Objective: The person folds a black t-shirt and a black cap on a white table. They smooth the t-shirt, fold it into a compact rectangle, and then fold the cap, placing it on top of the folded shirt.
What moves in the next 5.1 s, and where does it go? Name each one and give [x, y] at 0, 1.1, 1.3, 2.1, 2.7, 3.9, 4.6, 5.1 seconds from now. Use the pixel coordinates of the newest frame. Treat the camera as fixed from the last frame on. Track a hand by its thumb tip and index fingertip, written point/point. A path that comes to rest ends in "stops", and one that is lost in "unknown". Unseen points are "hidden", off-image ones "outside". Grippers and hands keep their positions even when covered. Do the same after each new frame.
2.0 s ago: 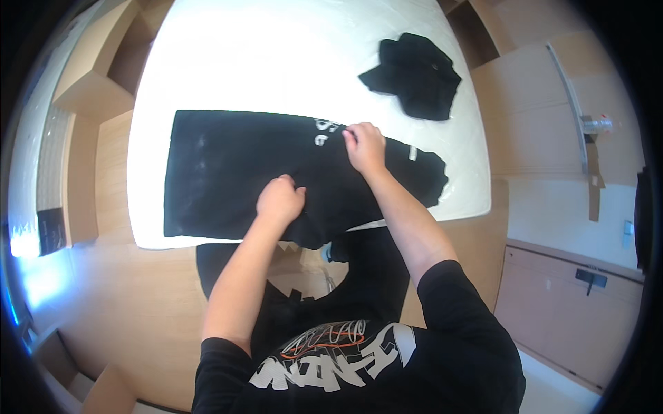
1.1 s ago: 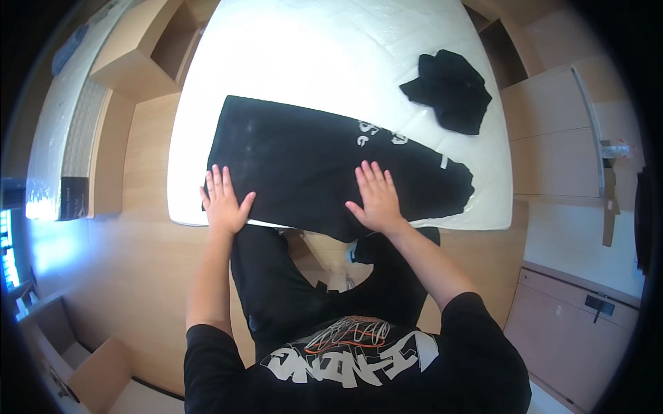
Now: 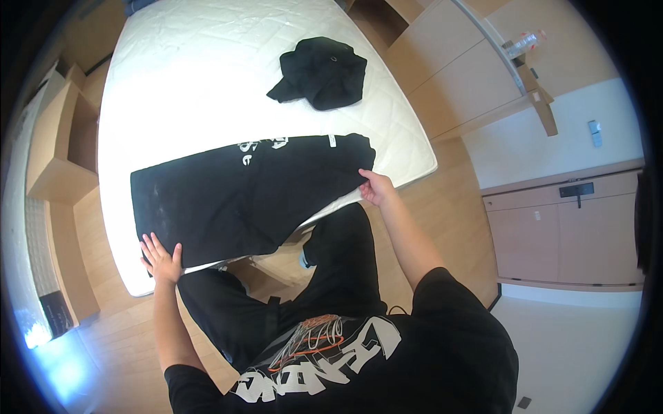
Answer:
black t-shirt with white lettering: [249, 197] [251, 199] [238, 199] [226, 200] [224, 203] [229, 202] [233, 211] [215, 223]
left hand: [178, 248]/[150, 235] [331, 222]/[323, 190] [342, 213]/[315, 182] [277, 191]/[266, 196] [277, 199]/[256, 180] [322, 237]/[321, 218] [308, 253]/[309, 231] [264, 267]/[255, 248]
right hand: [359, 172]/[362, 176] [360, 151]/[370, 150] [325, 133]/[329, 133] [294, 152]/[291, 138] [296, 143]/[301, 138] [286, 191]/[272, 166] [318, 160]/[299, 158] [298, 197]/[293, 195]

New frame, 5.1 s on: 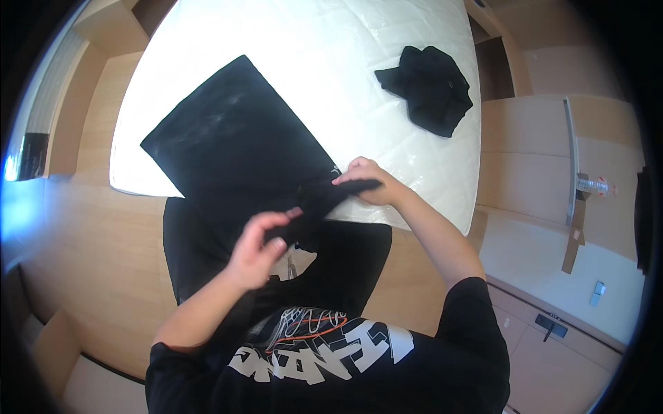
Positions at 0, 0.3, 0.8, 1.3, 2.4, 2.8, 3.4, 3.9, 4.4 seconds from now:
black t-shirt with white lettering: [249, 160] [238, 152] [238, 150] [241, 152] [239, 146] [239, 151] [289, 190] [296, 219] outside
left hand: [277, 240]/[280, 216] [246, 189]/[237, 172] [236, 179]/[230, 177] [236, 179]/[228, 180] [276, 233]/[233, 210] [255, 228]/[245, 223] [236, 236]/[236, 238] [210, 189]/[219, 179] unknown
right hand: [344, 186]/[338, 180] [322, 157]/[334, 166] [324, 148]/[339, 164] [323, 145]/[339, 163] [319, 153]/[330, 135] [318, 159]/[330, 146] [340, 232]/[340, 231] [376, 207]/[369, 205] [474, 29]/[465, 26]

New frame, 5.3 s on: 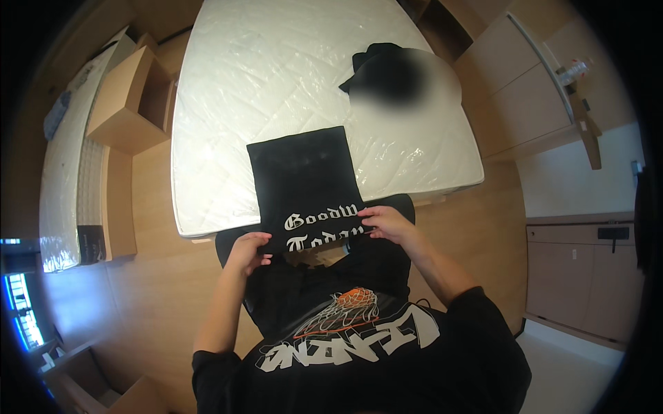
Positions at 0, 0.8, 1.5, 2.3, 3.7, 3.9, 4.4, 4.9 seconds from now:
black t-shirt with white lettering: [306, 188] [302, 167] [306, 194] [311, 204] [301, 170] stops
left hand: [265, 239]/[269, 236] [261, 193]/[257, 202] [264, 213]/[254, 199] [281, 188]/[270, 180] [265, 207]/[260, 208] [258, 198]/[252, 201] [249, 163]/[242, 163] [265, 199]/[256, 201]
right hand: [364, 221]/[357, 216] [352, 166]/[357, 171] [347, 180]/[355, 167] [320, 177]/[335, 164] [352, 174]/[360, 169] [353, 173]/[360, 172] [354, 174]/[360, 178] [350, 173]/[360, 171]

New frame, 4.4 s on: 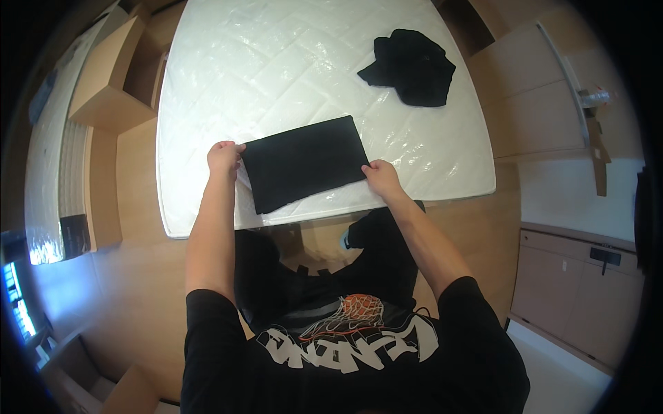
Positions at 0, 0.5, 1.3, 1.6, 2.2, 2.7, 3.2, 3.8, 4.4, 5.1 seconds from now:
left hand: [246, 149]/[237, 149] [262, 190]/[252, 192] [268, 201]/[264, 205] [262, 203]/[258, 207] [280, 208]/[278, 184] [277, 206]/[274, 194] [279, 209]/[275, 193] [231, 178]/[230, 164] [243, 168]/[248, 161] [243, 167]/[246, 161]
right hand: [361, 168]/[366, 172] [357, 166]/[367, 165] [320, 174]/[322, 184] [316, 182]/[317, 189] [388, 347]/[401, 353] outside outside [326, 269]/[313, 270] [273, 212]/[276, 222] [283, 219]/[285, 222]

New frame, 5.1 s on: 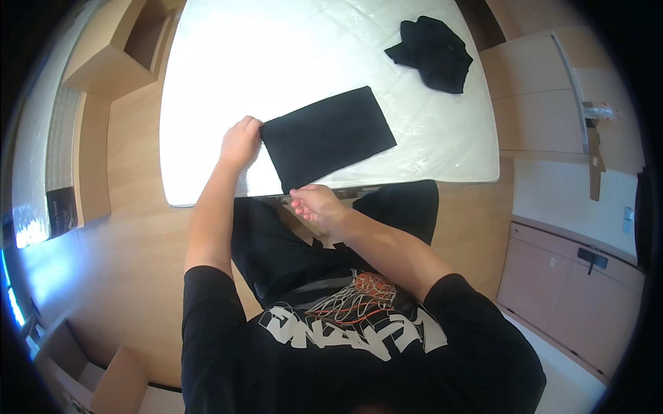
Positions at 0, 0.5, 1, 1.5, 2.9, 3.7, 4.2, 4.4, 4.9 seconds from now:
black t-shirt with white lettering: [326, 137] [325, 135] [328, 137] [333, 151] [240, 133] [233, 149] stops
left hand: [256, 132]/[260, 126] [266, 128]/[261, 129] [274, 136]/[264, 123] [295, 192]/[296, 173] [180, 163]/[183, 155] [248, 147]/[220, 133] [262, 148]/[226, 137] [262, 150]/[226, 140] [259, 154]/[224, 142]
right hand: [295, 190]/[297, 194] [381, 138]/[389, 136] [373, 140]/[384, 136] [372, 173]/[372, 171] [299, 157]/[300, 124] [313, 172]/[315, 168] [383, 170]/[405, 150] [385, 152]/[405, 133] [399, 75]/[405, 71]

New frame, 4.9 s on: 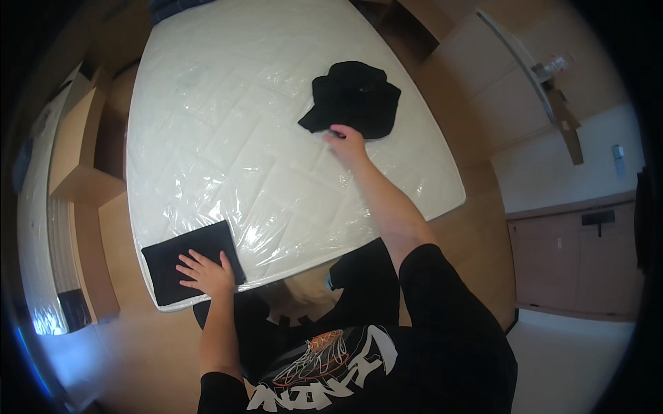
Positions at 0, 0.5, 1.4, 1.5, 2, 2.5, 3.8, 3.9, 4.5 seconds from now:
black shorts: [353, 100] [316, 216] [292, 272] [285, 280] [197, 186] [252, 157] outside outside outside
left hand: [220, 256]/[188, 253] [253, 263]/[240, 253] [257, 314]/[244, 290] [212, 309]/[206, 290] unknown
right hand: [320, 142]/[328, 132] [291, 318]/[285, 290] [337, 256]/[322, 246] [350, 243]/[335, 233] outside [527, 21]/[523, 17] [534, 374]/[547, 347] [545, 368]/[549, 340] [550, 234]/[548, 246]

